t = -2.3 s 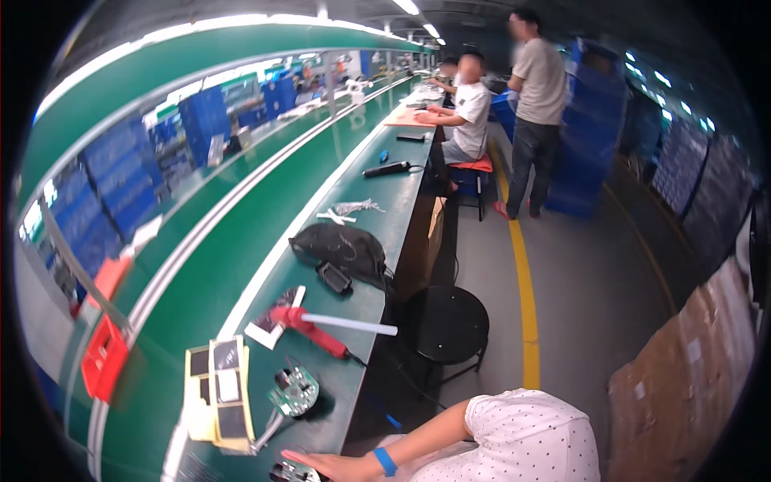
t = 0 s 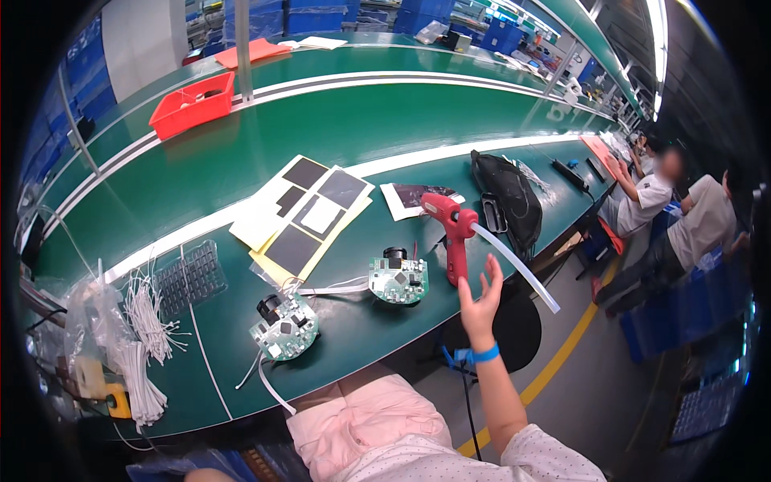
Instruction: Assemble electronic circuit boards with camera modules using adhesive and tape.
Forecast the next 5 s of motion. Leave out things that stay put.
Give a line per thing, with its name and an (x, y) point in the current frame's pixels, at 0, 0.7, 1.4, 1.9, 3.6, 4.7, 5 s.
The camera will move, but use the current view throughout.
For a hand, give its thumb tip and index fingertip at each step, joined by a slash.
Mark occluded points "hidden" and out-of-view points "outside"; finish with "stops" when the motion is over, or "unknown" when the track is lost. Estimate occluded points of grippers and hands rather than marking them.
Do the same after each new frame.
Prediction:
red hot glue gun: (454, 227) (472, 224) (386, 316) (356, 347) (350, 371) stops
green circuit board with camera module: (284, 327) (284, 327) (284, 327) (300, 317) hidden hidden (298, 321)
right hand: (458, 281)/(486, 259) (465, 256)/(463, 228) (442, 362)/(416, 325) (429, 388)/(397, 359) (408, 416)/(373, 378) (399, 417)/(380, 390) (399, 418)/(382, 392)

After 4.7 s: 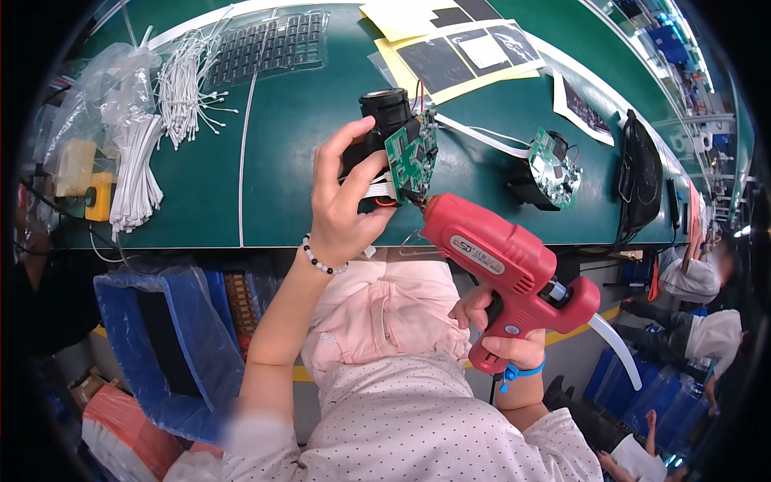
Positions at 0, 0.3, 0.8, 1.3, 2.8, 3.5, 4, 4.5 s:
right hand: (490, 346)/(482, 296) (489, 346)/(481, 299) (487, 348)/(474, 285) (486, 346)/(470, 277) (485, 341)/(475, 291) (484, 342)/(476, 290) (484, 344)/(476, 297) (484, 344)/(469, 289)

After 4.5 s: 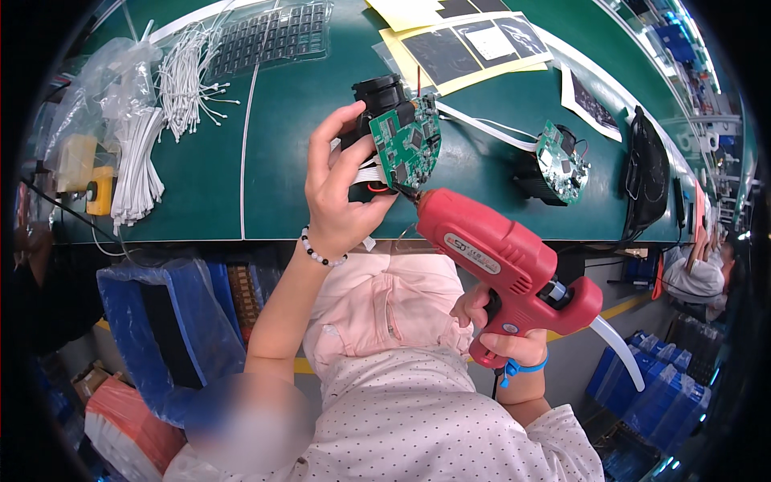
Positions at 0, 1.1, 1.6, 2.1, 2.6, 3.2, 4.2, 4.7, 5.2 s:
red hot glue gun: (499, 257) (495, 255) (497, 259) (502, 246) (499, 246) (495, 233) (570, 282) (603, 285) (620, 318)
green circuit board with camera module: (399, 137) (398, 137) (399, 136) (399, 135) (387, 129) (373, 122) outside outside outside
left hand: (392, 176)/(385, 132) (393, 175)/(383, 131) (391, 175)/(383, 132) (393, 175)/(385, 131) (387, 169)/(364, 121) (385, 162)/(347, 115) outside outside (496, 55)/(469, 4)
right hand: (488, 341)/(474, 285) (483, 341)/(472, 277) (488, 341)/(474, 275) (491, 334)/(479, 279) (488, 334)/(476, 275) (484, 328)/(468, 253) (528, 351)/(541, 313) (560, 336)/(575, 305) (569, 363)/(591, 331)

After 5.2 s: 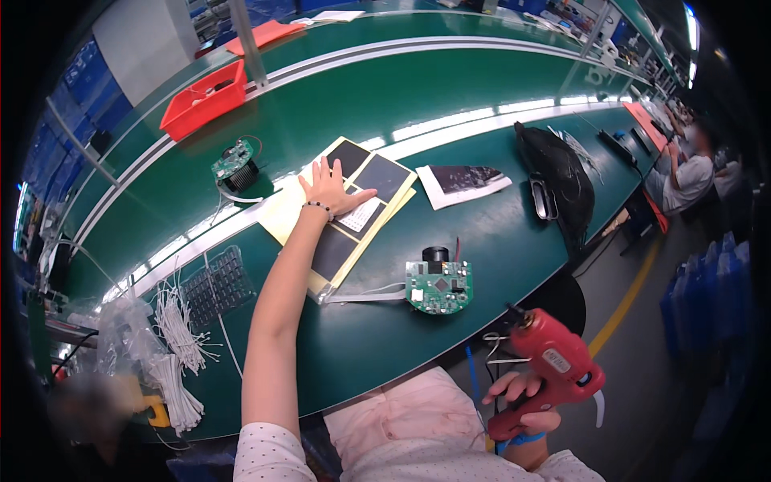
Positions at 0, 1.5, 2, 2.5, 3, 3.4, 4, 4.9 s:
red hot glue gun: (560, 359) (565, 322) (556, 344) (466, 375) (441, 388) (437, 393) stops
green circuit board with camera module: (437, 283) (379, 339) (348, 347) (362, 366) (360, 373) stops
stack of yellow sheets with black adhesive pads: (340, 207) (335, 231) stops
left hand: (372, 196)/(333, 161) (381, 355)/(393, 307) (358, 385)/(276, 344) (379, 366)/(318, 351) (379, 375)/(332, 364) (376, 374)/(334, 364) unknown
right hand: (524, 420)/(530, 389) (544, 383)/(546, 341) (530, 400)/(533, 366) (477, 431)/(464, 408) (453, 441)/(439, 417) (448, 442)/(435, 420) (451, 437)/(419, 409) (448, 438)/(435, 426)

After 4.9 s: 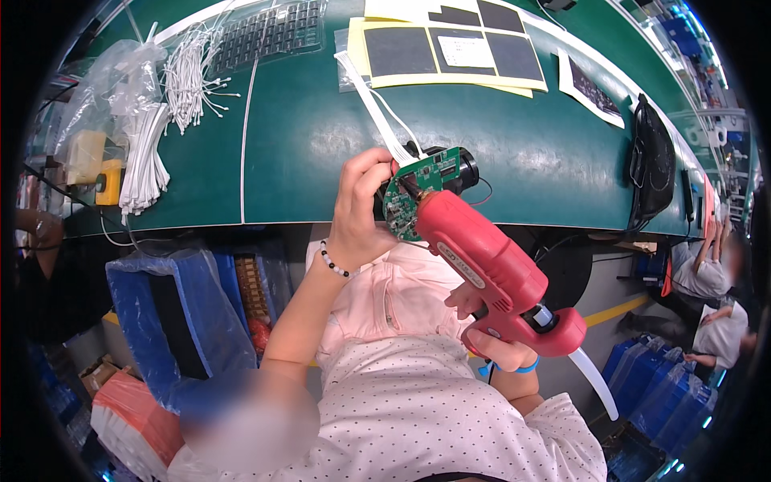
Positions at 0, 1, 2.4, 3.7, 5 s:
red hot glue gun: (493, 269) (494, 269) (513, 252) (535, 235) (549, 250)
left hand: (424, 209)/(393, 163) (424, 208)/(392, 162) (415, 209)/(393, 166) (418, 227)/(398, 163) unknown
right hand: (479, 335)/(475, 310) (479, 333)/(469, 302) (491, 335)/(486, 297) (532, 330)/(518, 269) (542, 338)/(559, 274)

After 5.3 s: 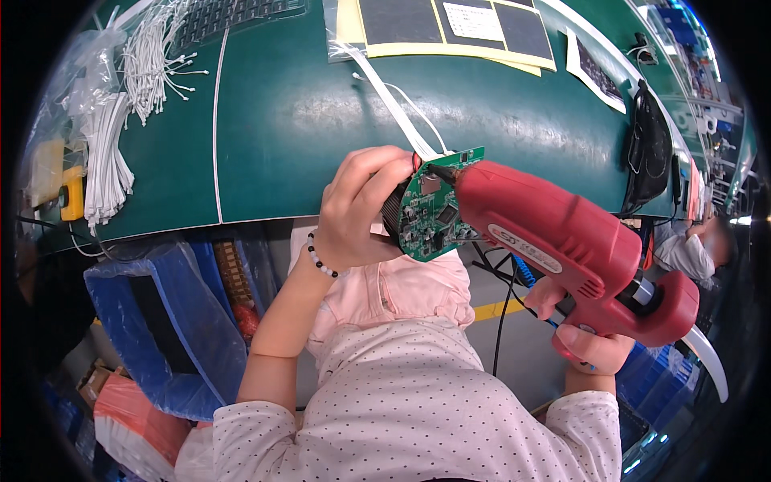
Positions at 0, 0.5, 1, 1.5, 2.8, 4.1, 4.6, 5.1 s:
red hot glue gun: (564, 247) (564, 259) (560, 260) (566, 256) (571, 248) (584, 238) (576, 192) (564, 167)
green circuit board with camera module: (436, 205) (438, 206) (438, 205) hidden hidden (437, 205) (432, 187) (422, 174)
right hand: (567, 342)/(581, 269) (568, 348)/(562, 311) (557, 334)/(561, 302) (567, 346)/(566, 307) (570, 344)/(589, 280) (576, 334)/(580, 253) (599, 288)/(559, 238) (608, 246)/(555, 212)

